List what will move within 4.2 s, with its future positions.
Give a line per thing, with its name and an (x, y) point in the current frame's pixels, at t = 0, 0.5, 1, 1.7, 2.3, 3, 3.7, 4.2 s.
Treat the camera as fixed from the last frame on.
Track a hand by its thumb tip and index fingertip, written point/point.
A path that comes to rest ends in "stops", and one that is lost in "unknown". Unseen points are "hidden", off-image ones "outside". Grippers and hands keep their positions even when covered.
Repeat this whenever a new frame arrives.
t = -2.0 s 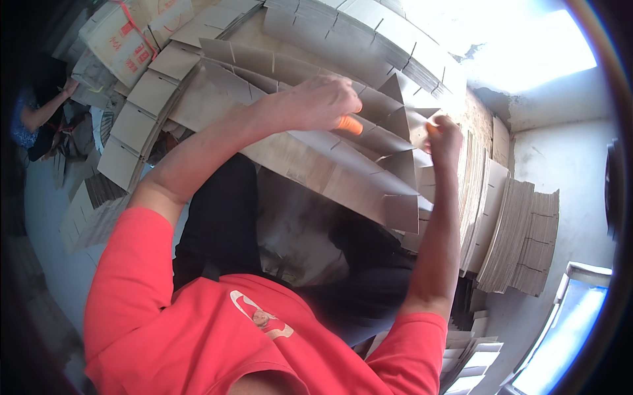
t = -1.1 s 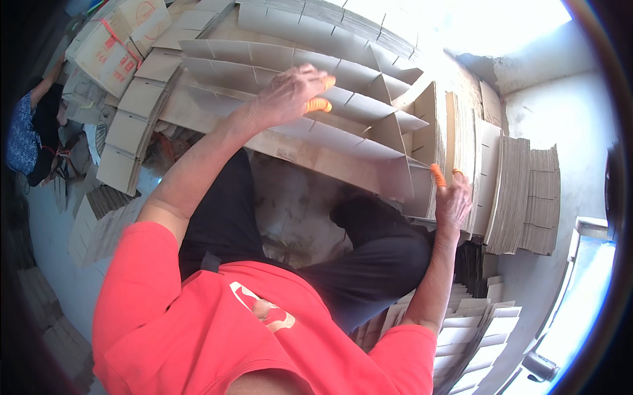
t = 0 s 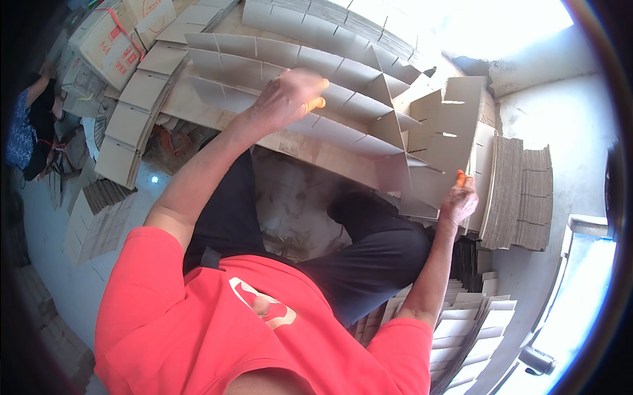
slotted cardboard divider grid: (312, 101) (300, 92) (291, 90) (282, 85) (290, 90) (291, 89) (292, 92) (281, 81)
short slotted cardboard strip: (453, 143) (402, 97) (381, 93) (372, 99) (366, 98) (355, 96) stops
left hand: (320, 104)/(323, 85) (314, 121)/(314, 120) (316, 125)/(309, 126) (329, 89)/(324, 79) (318, 52)/(316, 51) (317, 51)/(313, 49) (326, 53)/(325, 50) (340, 117)/(334, 98)
right hand: (461, 171)/(461, 180) (433, 146)/(437, 151) (414, 131)/(423, 149) (403, 137)/(411, 153) (396, 140)/(405, 120) (382, 125)/(382, 116) (377, 108)/(376, 95) (381, 117)/(384, 104)

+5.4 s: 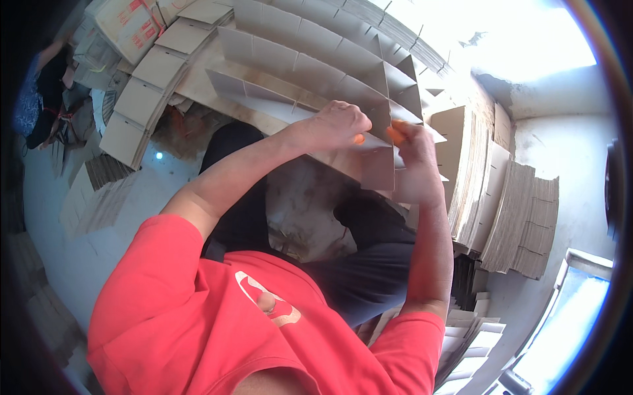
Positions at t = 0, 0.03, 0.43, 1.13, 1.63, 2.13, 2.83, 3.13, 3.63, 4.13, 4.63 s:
slotted cardboard divider grid: (326, 87) (323, 87) (335, 92) (329, 86) (314, 76) (307, 73) (314, 74) (322, 83) (328, 85) (330, 83) (319, 78)
short slotted cardboard strip: hidden hidden (444, 157) (481, 165) (389, 86) (369, 80) (335, 92) stops
short slotted cardboard strip: hidden hidden hidden hidden hidden hidden hidden hidden (444, 159) (452, 160) (457, 91)
left hand: (357, 137)/(356, 129) (357, 137)/(357, 126) (337, 124)/(338, 106) (328, 122)/(328, 104) (314, 116)/(310, 113) (310, 112)/(308, 114) (320, 111)/(315, 112) (320, 113)/(323, 103) (312, 112)/(315, 94) (318, 112)/(318, 98) (282, 100)/(280, 82)
right hand: (410, 131)/(408, 125) (418, 130)/(416, 122) (451, 175)/(463, 180) (499, 180)/(493, 181) (433, 87)/(434, 94) (407, 69)/(411, 56) (343, 96)/(348, 86) (431, 107)/(440, 103) (452, 168)/(461, 172) (459, 158)/(465, 170) (493, 92)/(499, 88)

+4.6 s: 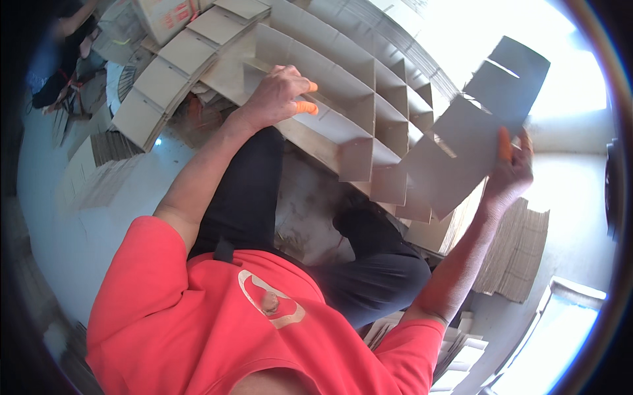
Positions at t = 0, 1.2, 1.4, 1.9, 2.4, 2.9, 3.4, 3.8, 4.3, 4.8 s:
slotted cardboard divider grid: (351, 94) (334, 93) (343, 93) (363, 103) (361, 103) (340, 88) (326, 81) (325, 80) stops
short slotted cardboard strip: (475, 128) (334, 87) (325, 89) (330, 86) stops
short slotted cardboard strip: hidden hidden hidden (450, 183) (452, 183) (465, 98) (322, 41) (316, 45) (305, 53) (290, 53)
left hand: (312, 108)/(313, 90) (312, 98)/(313, 98) (315, 99)/(313, 96) (314, 99)/(315, 93) (309, 95)/(311, 89) (294, 86)/(296, 66) (277, 78)/(279, 71) stops
right hand: (505, 133)/(511, 129) (348, 64)/(348, 68) (334, 69)/(346, 64) (463, 159)/(471, 164) (461, 189)/(464, 196) (505, 96)/(519, 89) (347, 15)/(352, 6) (340, 20)/(343, 10) (317, 34)/(319, 28) (303, 60)/(311, 52)

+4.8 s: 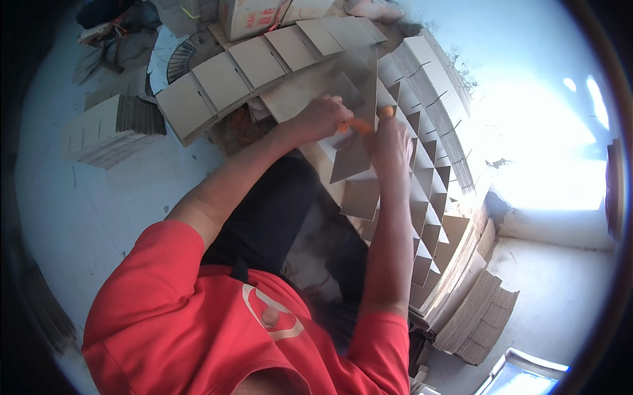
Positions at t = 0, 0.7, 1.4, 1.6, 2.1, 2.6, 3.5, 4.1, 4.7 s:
slotted cardboard divider grid: (391, 153) (398, 170) (395, 210) (402, 202) (518, 147) (268, 46) (298, 54) stops
short slotted cardboard strip: (362, 114) (357, 130) hidden hidden hidden hidden hidden hidden hidden
short slotted cardboard strip: hidden hidden (443, 262) (443, 262) (443, 262) (443, 262) (448, 261) (473, 268) (478, 294)
left hand: (340, 124)/(342, 124) (348, 144)/(382, 123) (367, 139)/(374, 136) (376, 136)/(386, 133) (425, 95)/(432, 80) (291, 43)/(296, 36) (337, 121)/(340, 113) (412, 167)/(415, 160) (404, 178)/(406, 172)
right hand: (371, 126)/(378, 119) (422, 158)/(450, 160) (505, 281)/(518, 279) (487, 316)/(487, 313) (424, 278)/(445, 278) (431, 282)/(444, 282) (443, 273)/(440, 280) (468, 283)/(457, 291) (472, 312)/(467, 312)

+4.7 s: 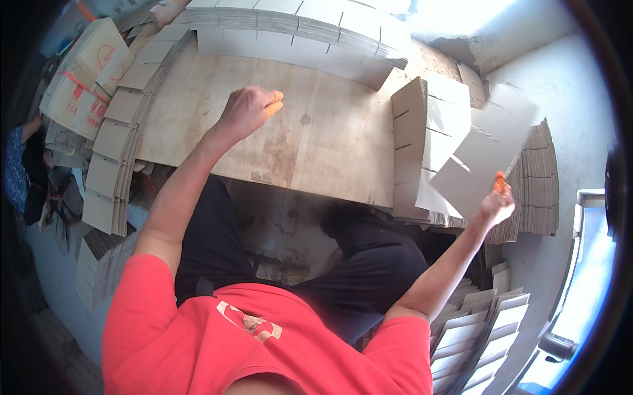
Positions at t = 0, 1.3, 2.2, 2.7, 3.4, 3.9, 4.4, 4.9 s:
short slotted cardboard strip: (485, 153) (428, 71) (439, 62) (413, 58) (416, 64) (418, 63) (408, 63) (401, 70)
long slotted cardboard strip: hidden (284, 14) (269, 75) (275, 115) (279, 113) (280, 117) (270, 105) (280, 135)
long slotted cardboard strip: hidden hidden hidden hidden (287, 15) (281, 25) (269, 68) (282, 93)
left hand: (277, 106)/(276, 99) (347, 30)/(347, 31) (343, 95)/(348, 91) (351, 39)/(350, 22) (350, 37)/(347, 36) (358, 61)/(362, 57) (352, 112)/(347, 111) (353, 46)/(358, 31)
right hand: (501, 175)/(496, 178) (422, 106)/(420, 109) (408, 102)/(408, 103) (385, 106)/(384, 110) (386, 106)/(386, 113) (386, 109)/(386, 112) (407, 99)/(409, 96) (403, 101)/(404, 102)

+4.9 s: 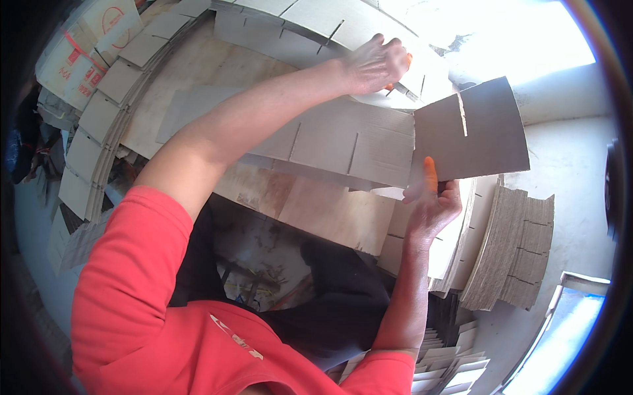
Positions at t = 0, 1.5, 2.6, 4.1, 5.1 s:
short slotted cardboard strip: (445, 138) (374, 174) (365, 193) stops
long slotted cardboard strip: (282, 163) (264, 190) (273, 177) (251, 184) (251, 184)
long slotted cardboard strip: (297, 128) (263, 157) (256, 141) stops
long slotted cardboard strip: hidden (250, 95) (278, 120) (227, 97) (208, 116)
short slotted cardboard strip: hidden (454, 212) (465, 219) (344, 169) (322, 180)
left hand: (388, 76)/(400, 60) (342, 108)/(337, 99) (263, 183)/(266, 160) (286, 89)/(281, 85) (292, 126)/(291, 110)
right hand: (429, 162)/(429, 162) (387, 144)/(385, 144) (467, 238)/(484, 241) (378, 212)/(384, 178) (393, 184)/(400, 168)

